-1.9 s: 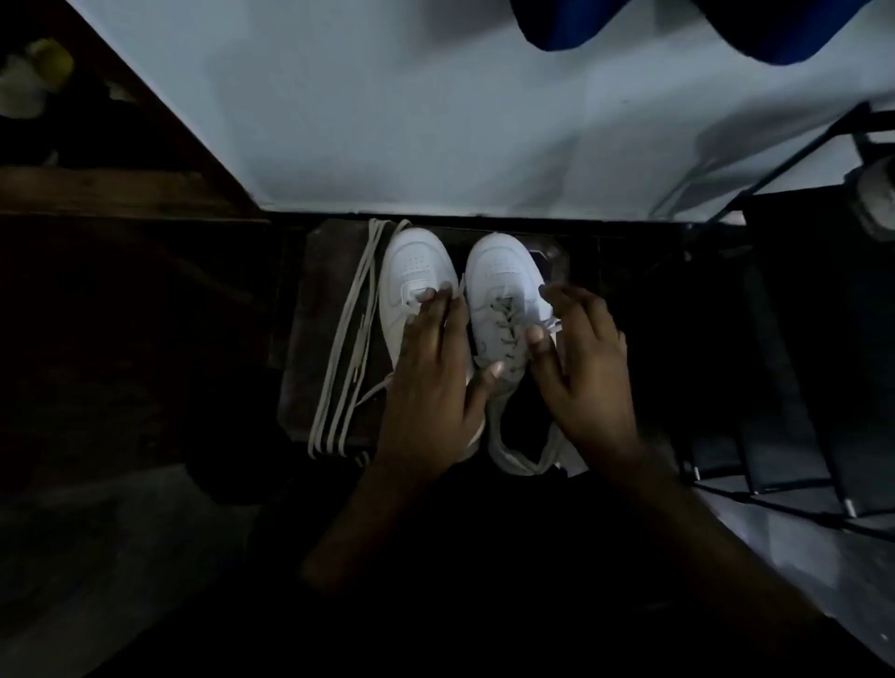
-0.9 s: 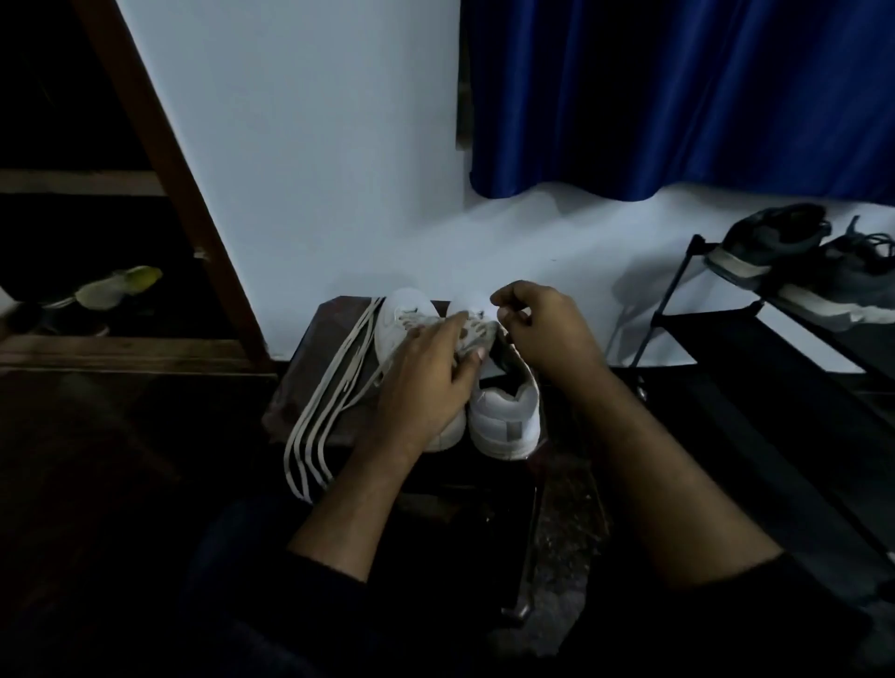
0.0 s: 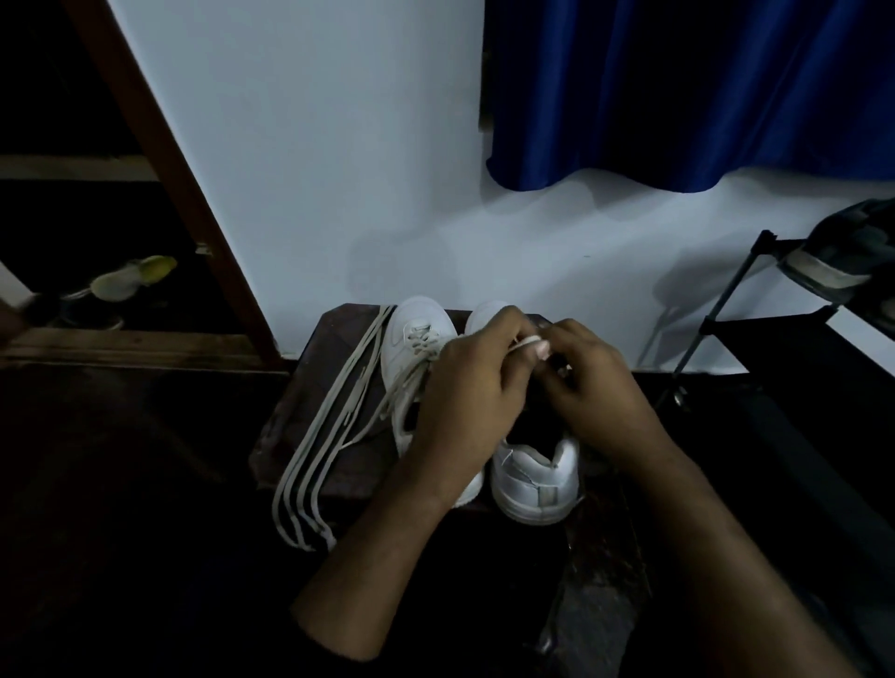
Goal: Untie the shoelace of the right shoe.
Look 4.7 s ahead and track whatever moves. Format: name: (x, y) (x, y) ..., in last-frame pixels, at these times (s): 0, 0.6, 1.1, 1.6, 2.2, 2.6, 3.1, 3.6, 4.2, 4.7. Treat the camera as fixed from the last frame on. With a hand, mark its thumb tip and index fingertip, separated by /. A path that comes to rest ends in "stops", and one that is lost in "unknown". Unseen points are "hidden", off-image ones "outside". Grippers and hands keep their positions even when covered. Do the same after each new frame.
white shoelace: (526, 343) (505, 393) (523, 380) (529, 366) (537, 350) (528, 366) (536, 356) (541, 337) (528, 350) (510, 356)
left hand: (538, 340)/(530, 350) (482, 356)/(487, 397) (527, 379)/(516, 364) (508, 363)/(536, 347) (510, 354)/(535, 356) (512, 368)/(528, 349) (523, 371)/(529, 366) (517, 373)/(519, 366) (523, 338)/(502, 366) (348, 258)/(354, 279)
right hand: (531, 358)/(519, 352) (524, 387)/(515, 343) (529, 380)/(508, 354) (561, 347)/(545, 349) (616, 282)/(604, 289) (541, 370)/(557, 379) (556, 316)/(551, 326) (566, 308)/(555, 338) (572, 319)/(559, 319) (593, 310)/(593, 312)

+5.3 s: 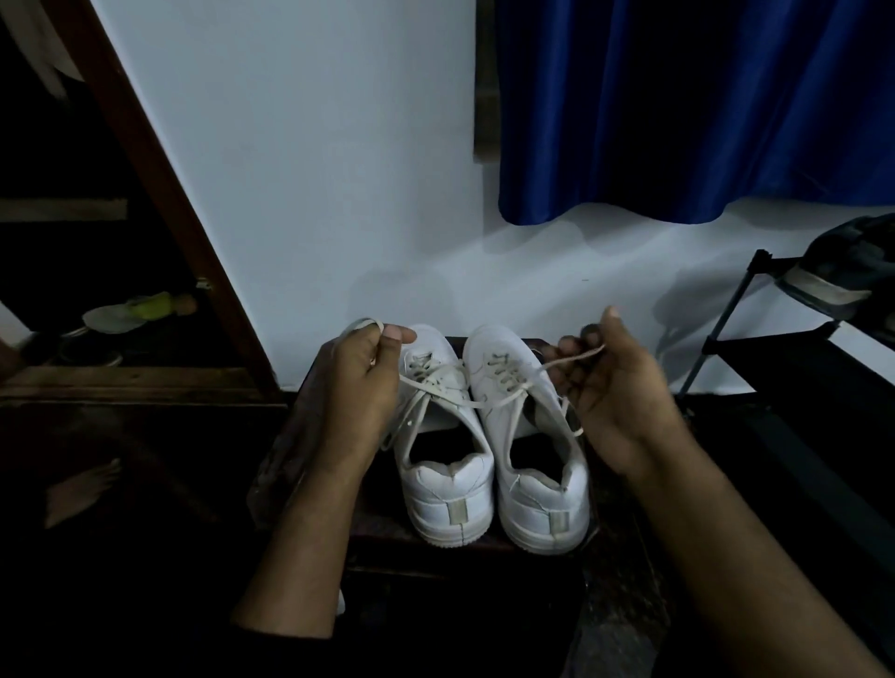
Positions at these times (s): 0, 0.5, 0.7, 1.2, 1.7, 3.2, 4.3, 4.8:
white shoelace: (512, 389) (518, 388) (516, 392) (513, 380) (509, 398) (508, 444) (469, 366) (505, 373)
left hand: (396, 328)/(416, 340) (474, 365)/(439, 372) (461, 361)/(402, 353) (536, 408)/(522, 366) (527, 423)/(521, 413) (495, 387)/(476, 377) (356, 318)/(352, 342) (492, 396)/(495, 374)
right hand: (606, 309)/(586, 337) (541, 357)/(552, 383) (562, 362)/(582, 378) (534, 376)/(534, 383) (524, 374)/(524, 387) (549, 394)/(554, 374) (545, 337)/(547, 387) (588, 362)/(559, 337)

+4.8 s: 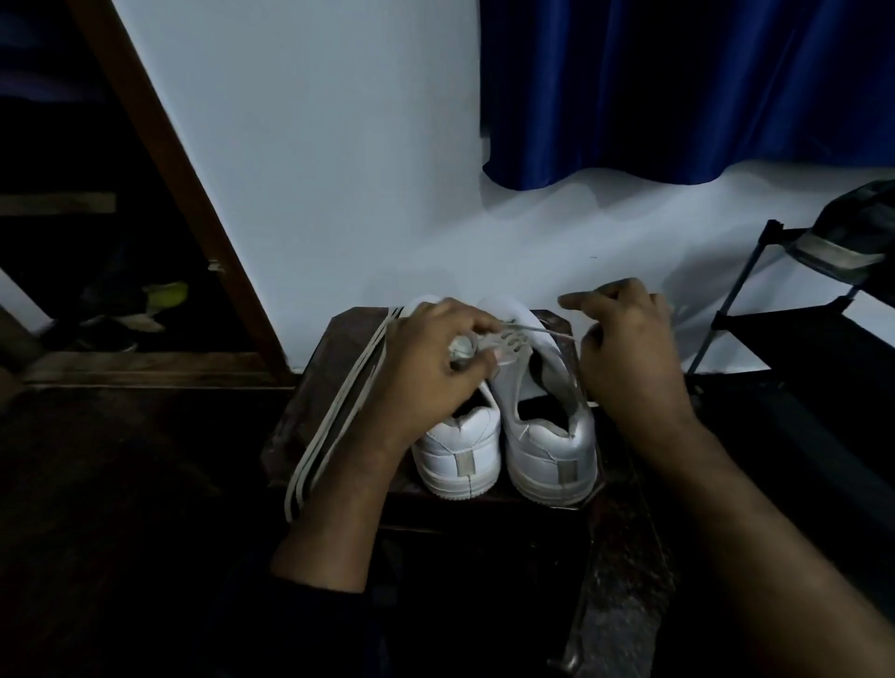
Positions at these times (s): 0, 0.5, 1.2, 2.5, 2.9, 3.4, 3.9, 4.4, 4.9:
white shoelace: (510, 331) (522, 346) (520, 338) (486, 354) (463, 329) (508, 353) (511, 352) (523, 346) (537, 344)
left hand: (498, 352)/(501, 331) (520, 375)/(531, 340) (519, 292)/(502, 347) (437, 282)/(445, 290) (358, 275)/(371, 278) (536, 363)/(507, 361) (536, 371)/(519, 339) (503, 344)/(501, 327) (505, 360)/(512, 321)
right hand: (593, 319)/(564, 298) (543, 348)/(553, 349) (553, 340)/(549, 337) (557, 339)/(536, 325) (550, 348)/(521, 332) (537, 355)/(539, 345) (531, 350)/(528, 348) (559, 288)/(553, 298) (586, 268)/(579, 291)

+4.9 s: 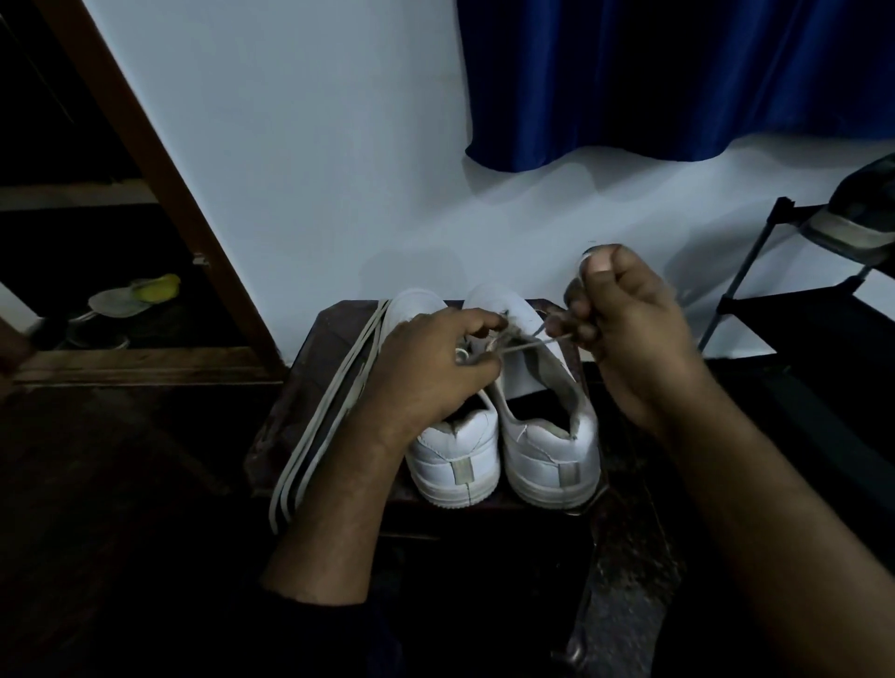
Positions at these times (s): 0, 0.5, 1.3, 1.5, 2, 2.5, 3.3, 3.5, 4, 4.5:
white shoelace: (534, 340) (543, 308) (500, 329) (516, 332) (518, 336) (492, 316) (468, 326) (479, 323) (515, 325) (526, 322)
left hand: (500, 358)/(507, 314) (496, 365)/(513, 318) (526, 328)/(507, 328) (508, 322)/(510, 326) (537, 345)/(526, 329) (456, 268)/(470, 277) (441, 262)/(443, 270) (462, 288)/(461, 281) (484, 347)/(487, 338) (487, 347)/(497, 315)
right hand: (587, 256)/(579, 281) (611, 250)/(597, 257) (547, 328)/(546, 335) (549, 329)/(546, 336) (548, 326)/(543, 331) (549, 325)/(543, 331) (548, 326)/(539, 321) (542, 336)/(515, 321) (577, 296)/(561, 301) (602, 247)/(588, 275)

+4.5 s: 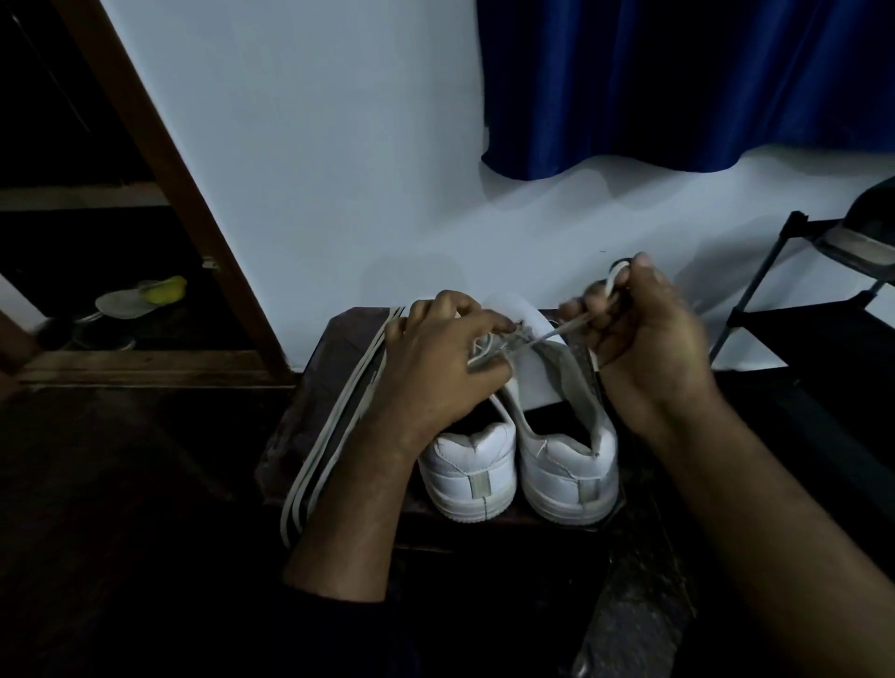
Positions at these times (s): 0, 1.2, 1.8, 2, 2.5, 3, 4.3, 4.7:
white shoelace: (545, 334) (551, 341) (513, 343) (506, 343) (511, 353) (504, 345) (500, 336) (499, 349)
white sneaker: (554, 410) (554, 412) (552, 410) (534, 417) (525, 420) stops
left hand: (505, 359)/(514, 326) (507, 361)/(521, 337) (509, 379)/(504, 363) (494, 379)/(487, 372) (494, 371)/(504, 341) (522, 350)/(490, 360) (467, 270)/(483, 308) (513, 350)/(492, 332)
right hand: (624, 261)/(611, 289) (607, 270)/(604, 286) (538, 338)/(540, 342) (537, 343)/(528, 335) (543, 311)/(536, 328) (548, 339)/(563, 359) (538, 341)/(533, 346) (538, 342)/(533, 347)

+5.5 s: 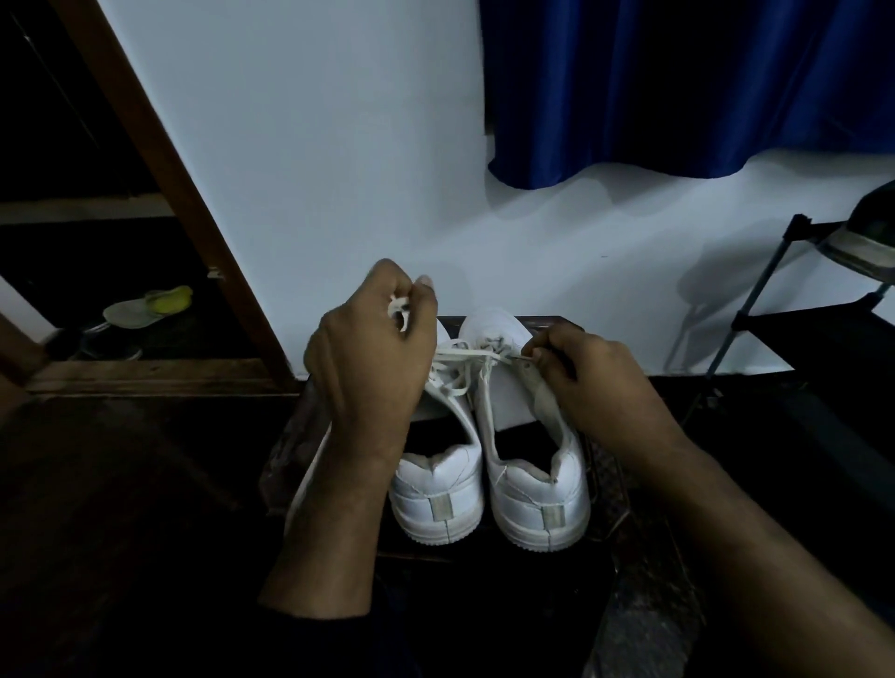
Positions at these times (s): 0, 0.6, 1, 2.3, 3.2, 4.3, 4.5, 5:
white shoelace: (464, 354) (487, 351) (475, 354) (497, 352) (475, 355) (487, 347) (471, 356) (464, 354)
left hand: (425, 275)/(405, 304) (464, 336)/(471, 318) (478, 374)/(486, 342) (477, 377)/(489, 340) (480, 374)/(486, 338) (472, 371)/(479, 330) (479, 371)/(479, 332) (478, 367)/(476, 348)
right hand: (540, 353)/(528, 352) (529, 360)/(498, 349) (495, 341)/(507, 358) (523, 304)/(527, 315) (484, 348)/(483, 364) (531, 361)/(499, 336) (490, 371)/(486, 365) (481, 335)/(489, 349)

